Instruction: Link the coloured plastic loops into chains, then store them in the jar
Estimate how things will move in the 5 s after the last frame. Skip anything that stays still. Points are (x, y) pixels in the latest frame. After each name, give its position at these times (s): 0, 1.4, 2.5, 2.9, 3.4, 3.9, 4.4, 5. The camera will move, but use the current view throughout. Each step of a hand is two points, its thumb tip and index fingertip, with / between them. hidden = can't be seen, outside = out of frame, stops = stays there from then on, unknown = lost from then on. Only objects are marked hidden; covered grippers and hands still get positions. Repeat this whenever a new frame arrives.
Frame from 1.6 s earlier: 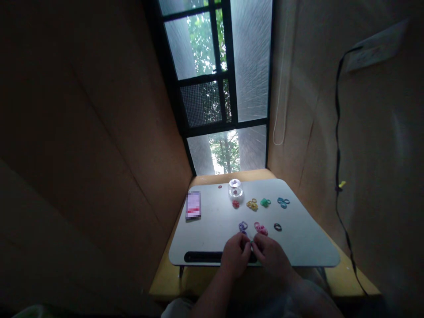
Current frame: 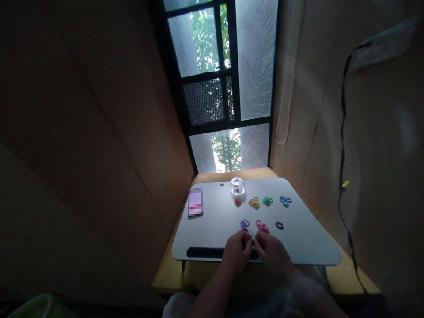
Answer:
small green plastic loop: (253, 239) (254, 241) (243, 230) (244, 230) (246, 220) (270, 197) (267, 196) hidden
left hand: (249, 242)/(252, 242) (250, 241)/(250, 242) (245, 228)/(242, 230) (246, 230)/(242, 232) (251, 223)/(245, 226) (269, 197)/(268, 197) (269, 197)/(269, 196) unknown

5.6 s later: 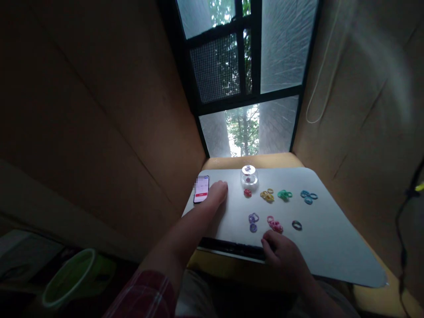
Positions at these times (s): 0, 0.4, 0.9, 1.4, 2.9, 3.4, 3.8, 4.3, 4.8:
small pinkish-red plastic loop: (239, 191) (246, 207) (257, 232) (259, 235) (259, 239) (260, 240) stops
left hand: (225, 188)/(228, 188) (222, 214)/(225, 213) (256, 242)/(255, 243) (257, 243)/(255, 244) (256, 246)/(254, 250) stops
right hand: (263, 243)/(266, 251) (263, 244)/(265, 251) (263, 244)/(259, 238) (262, 242)/(264, 249) (262, 245)/(267, 255) stops

